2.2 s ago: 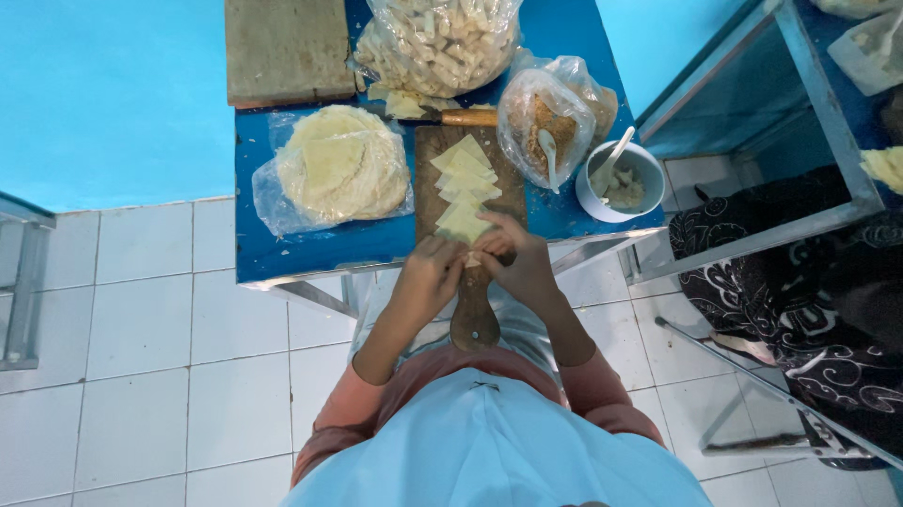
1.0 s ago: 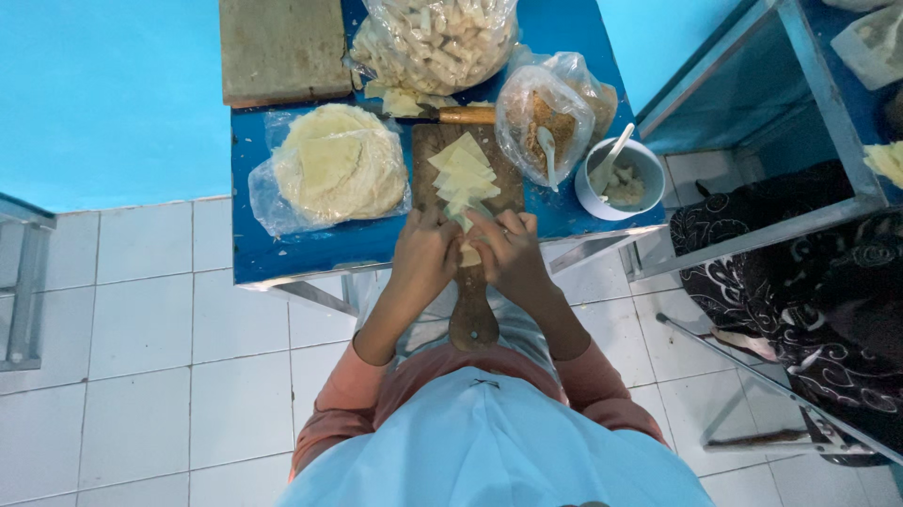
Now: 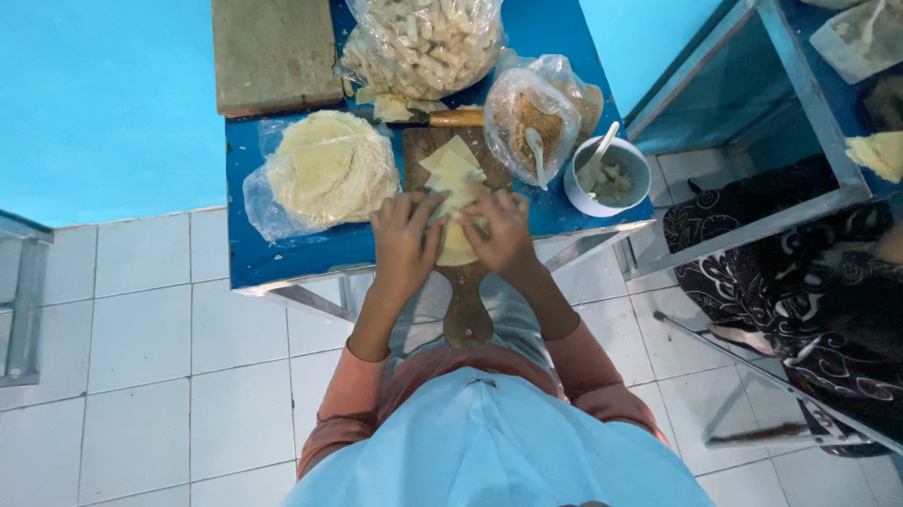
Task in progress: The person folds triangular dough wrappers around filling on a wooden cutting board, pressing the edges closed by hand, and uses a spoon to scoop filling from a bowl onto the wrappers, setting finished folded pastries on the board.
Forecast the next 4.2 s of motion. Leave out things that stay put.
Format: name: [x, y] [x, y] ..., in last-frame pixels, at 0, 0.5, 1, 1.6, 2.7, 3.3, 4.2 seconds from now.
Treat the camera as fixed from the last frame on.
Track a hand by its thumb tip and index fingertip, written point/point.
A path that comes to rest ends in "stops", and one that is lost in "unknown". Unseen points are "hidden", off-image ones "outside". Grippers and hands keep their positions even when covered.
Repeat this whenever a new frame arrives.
white plastic spoon: [538, 154] [538, 154] [538, 154] [549, 149] [560, 142] [493, 230] [542, 148]
left hand: [442, 223]/[441, 198] [455, 230]/[436, 194] [426, 233]/[408, 205] [428, 243]/[420, 223] [436, 254]/[424, 237] [443, 258]/[435, 251] [444, 246]/[443, 238]
right hand: [464, 222]/[472, 179] [482, 218]/[485, 161] unknown

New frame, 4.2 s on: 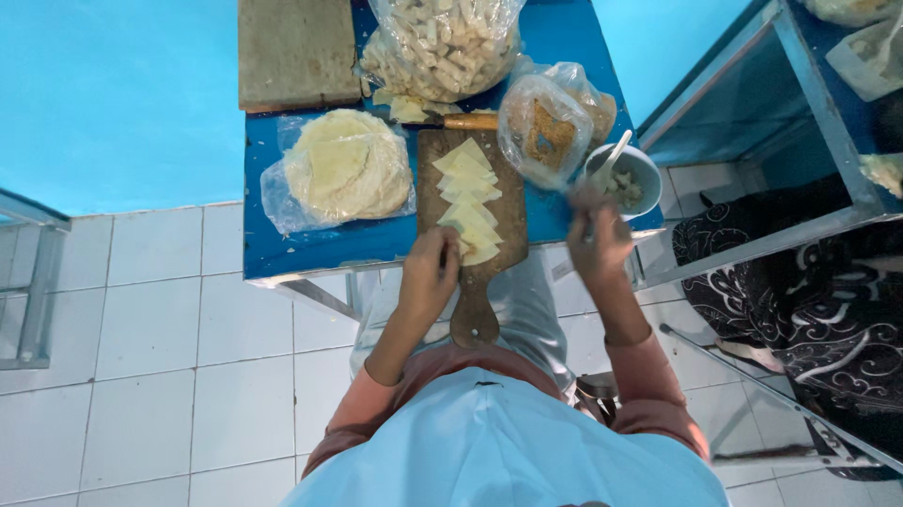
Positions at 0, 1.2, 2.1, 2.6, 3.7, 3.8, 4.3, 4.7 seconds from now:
triangular dough wrapper: [474, 242] [468, 241] [470, 237] [469, 235] [465, 218] [464, 215] [474, 209] [510, 78]
left hand: [453, 248]/[452, 239] [461, 257]/[463, 242] [462, 253]/[463, 247] [461, 252]/[464, 243] [455, 232]/[454, 224] [453, 227]/[452, 215] [470, 220]/[453, 189] [442, 217]/[423, 187]
right hand: [579, 201]/[580, 190] [475, 261]/[480, 228] [480, 250]/[476, 218] [478, 256]/[471, 219] [469, 232]/[461, 211] [468, 232]/[460, 209] [482, 218]/[482, 187] [530, 95]/[519, 33]

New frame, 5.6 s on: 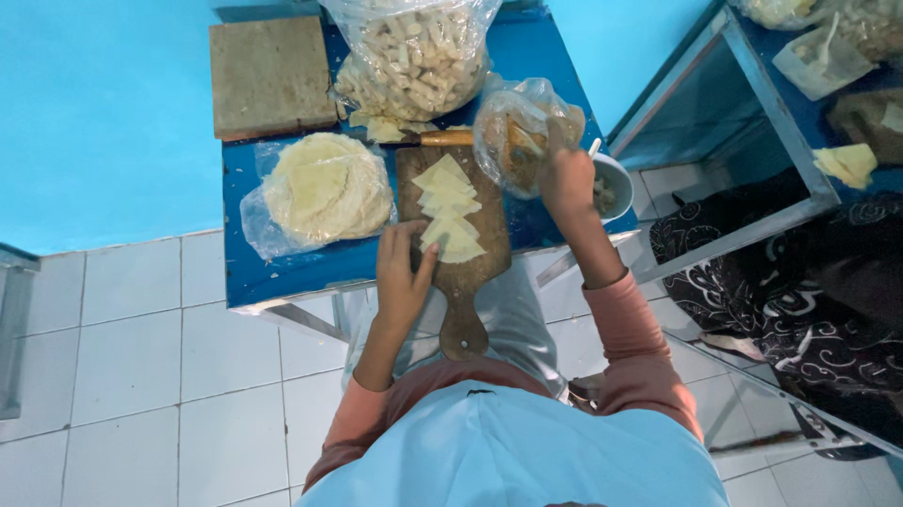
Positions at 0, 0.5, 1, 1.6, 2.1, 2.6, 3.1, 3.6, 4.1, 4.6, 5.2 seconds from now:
white plastic spoon: [532, 145] [546, 152] [519, 198] [466, 248] [545, 172] [533, 181] stops
triangular dough wrapper: [459, 242] [459, 242] [459, 242] [454, 245] [461, 242] [459, 240] [447, 232] [443, 239] [444, 238] [448, 230] [444, 226]
left hand: [434, 244]/[423, 226] [436, 249]/[422, 232] [438, 252]/[427, 248] [438, 238]/[432, 240] [443, 247]/[441, 242] [445, 251]/[444, 244] [446, 254]/[444, 238] [444, 263]/[443, 247] [448, 266]/[444, 248] [443, 250]/[446, 241] [441, 249]/[445, 240]
right hand: [546, 156]/[547, 124] [568, 150]/[576, 124] [554, 194]/[561, 164] [502, 284]/[488, 274] [553, 187]/[555, 164] [476, 256]/[484, 216] [456, 252]/[472, 211] [462, 259]/[451, 235] [462, 254]/[452, 226] [460, 246]/[455, 209] [460, 252]/[450, 211]

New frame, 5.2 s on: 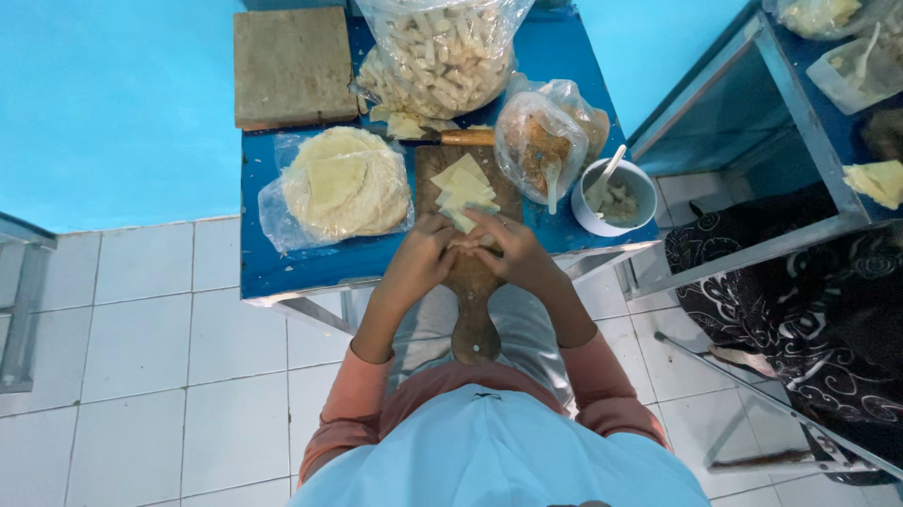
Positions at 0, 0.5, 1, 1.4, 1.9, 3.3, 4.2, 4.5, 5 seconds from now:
white plastic spoon: [553, 186] [553, 186] [553, 186] [553, 186] [553, 186] [553, 186] [548, 151] [554, 158] [566, 160]
triangular dough wrapper: [464, 230] [464, 221] [462, 219] [459, 211] [471, 212] hidden hidden hidden hidden
left hand: [454, 249]/[459, 240] [453, 236]/[456, 231] [456, 233]/[454, 228] [449, 218]/[448, 205] [476, 222]/[458, 185] [447, 232]/[437, 208] [453, 243]/[443, 235] [457, 237]/[445, 217] [452, 233]/[447, 211]
right hand: [473, 252]/[466, 211] [475, 236]/[462, 199] [467, 235]/[462, 201] [465, 229]/[459, 197] [487, 219]/[486, 179] [560, 52]/outside [563, 164]/[564, 140] [577, 160]/[575, 139] [600, 161]/[614, 133]

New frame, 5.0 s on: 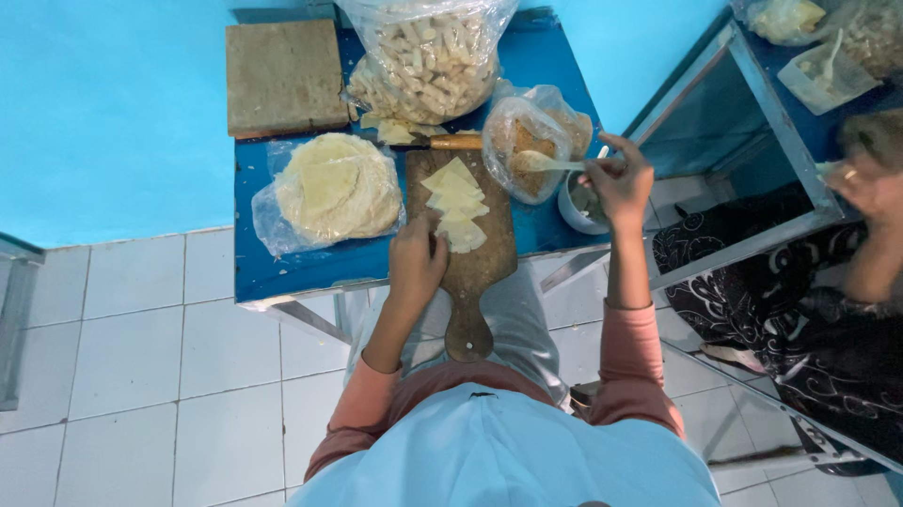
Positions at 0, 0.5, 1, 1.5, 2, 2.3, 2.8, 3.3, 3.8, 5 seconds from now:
white plastic spoon: [553, 163] [487, 232] [477, 236] [537, 181] stops
triangular dough wrapper: [463, 235] [463, 234] [462, 235] [469, 234] [464, 232] [458, 229] [460, 230] [460, 228] [458, 228] [456, 218]
left hand: [443, 237]/[438, 215] [439, 234]/[435, 214] [439, 233]/[437, 217] [449, 239]/[451, 226] [453, 243]/[454, 234] [453, 241]/[453, 227] [456, 241]/[454, 233] [456, 241]/[455, 227] [456, 243]/[457, 235] [451, 241]/[451, 233]
right hand: [586, 164]/[598, 137] [519, 246]/[521, 230] [521, 264]/[509, 256] [514, 222]/[521, 194] [477, 236]/[483, 201] [467, 241]/[472, 202] [470, 250]/[477, 206] [472, 242]/[477, 221] [473, 256]/[472, 217] [466, 243]/[460, 203]

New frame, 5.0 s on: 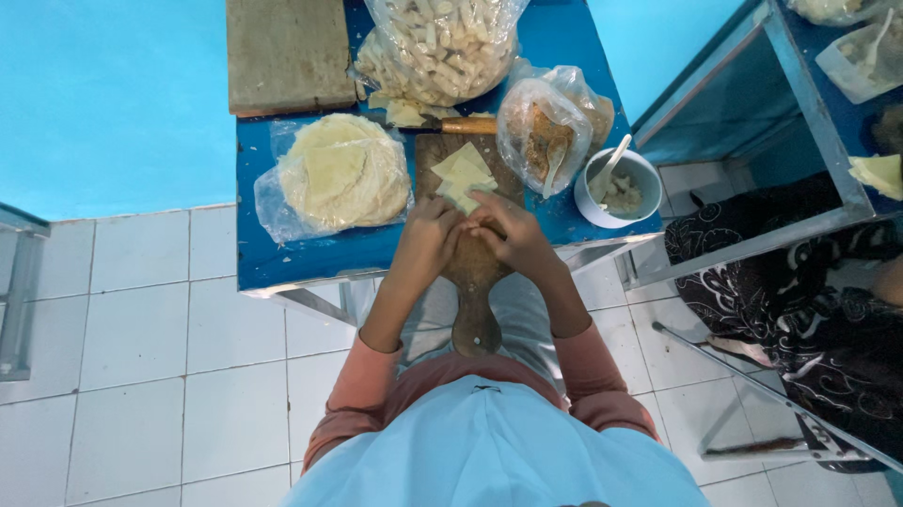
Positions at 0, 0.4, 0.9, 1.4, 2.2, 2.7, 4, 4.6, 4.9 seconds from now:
white plastic spoon: [552, 169] [552, 169] [552, 169] [552, 169] [552, 169] [552, 169] [549, 159] [557, 144] [564, 147]
triangular dough wrapper: [467, 210] [468, 206] [466, 203] [462, 192] hidden hidden hidden hidden hidden
left hand: [460, 229]/[460, 220] [456, 219]/[460, 214] [457, 211]/[457, 206] [448, 196]/[449, 182] [454, 202]/[438, 177] [457, 205]/[444, 182] [450, 205]/[440, 189] [452, 194]/[444, 172] [445, 198]/[440, 180]
right hand: [475, 231]/[471, 190] [474, 216]/[470, 178] [469, 215]/[467, 181] [472, 205]/[467, 172] [518, 144]/[497, 96] [519, 78]/[539, 10] [555, 175]/[567, 138] [573, 143]/[574, 119] [585, 143]/[592, 118]

